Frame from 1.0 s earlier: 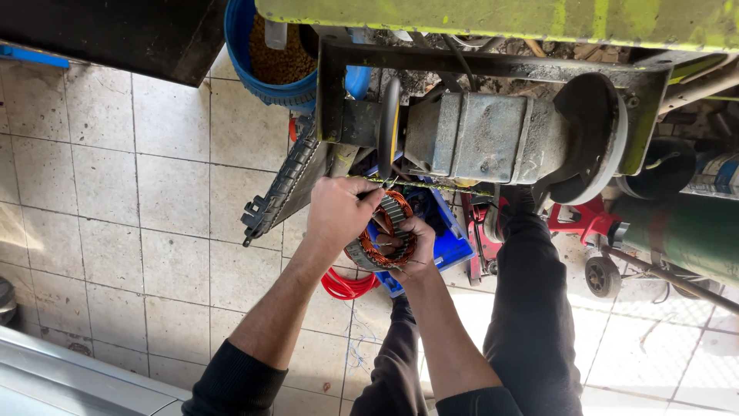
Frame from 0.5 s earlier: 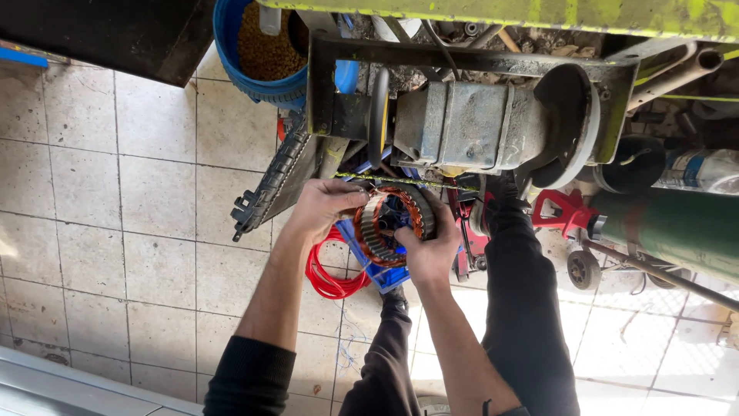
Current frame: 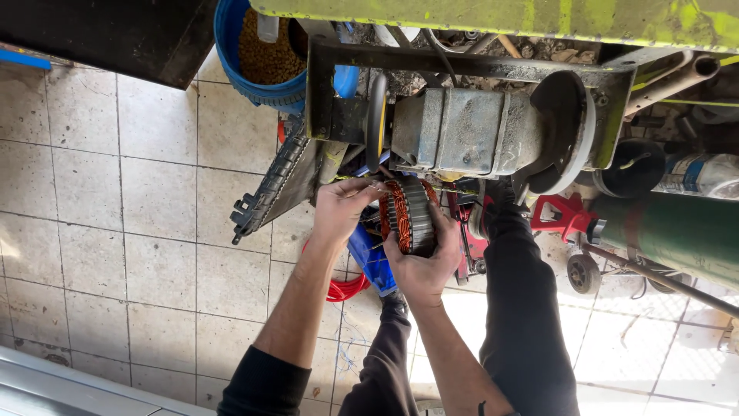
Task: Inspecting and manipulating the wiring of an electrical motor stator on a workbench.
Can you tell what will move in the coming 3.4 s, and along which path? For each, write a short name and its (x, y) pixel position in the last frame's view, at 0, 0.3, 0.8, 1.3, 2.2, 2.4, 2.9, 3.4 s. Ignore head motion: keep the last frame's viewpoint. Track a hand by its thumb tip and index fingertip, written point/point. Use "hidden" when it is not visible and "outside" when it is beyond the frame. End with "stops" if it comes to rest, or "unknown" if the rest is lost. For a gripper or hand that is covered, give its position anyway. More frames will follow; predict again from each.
copper-wound motor stator: (410, 216) (411, 215) (415, 215) (413, 214) (409, 214) (403, 219) (380, 347) (376, 410)
left hand: (377, 189)/(380, 182) (381, 186)/(382, 180) (387, 184)/(388, 178) (385, 187)/(387, 177) (380, 187)/(385, 178) (380, 190)/(379, 184) (294, 287)/(333, 276) (344, 388)/(369, 349)
right hand: (394, 234)/(432, 204) (387, 231)/(425, 206) (386, 234)/(428, 217) (385, 235)/(427, 216) (383, 236)/(425, 214) (388, 240)/(433, 211) (416, 327)/(386, 300) (407, 367)/(379, 334)

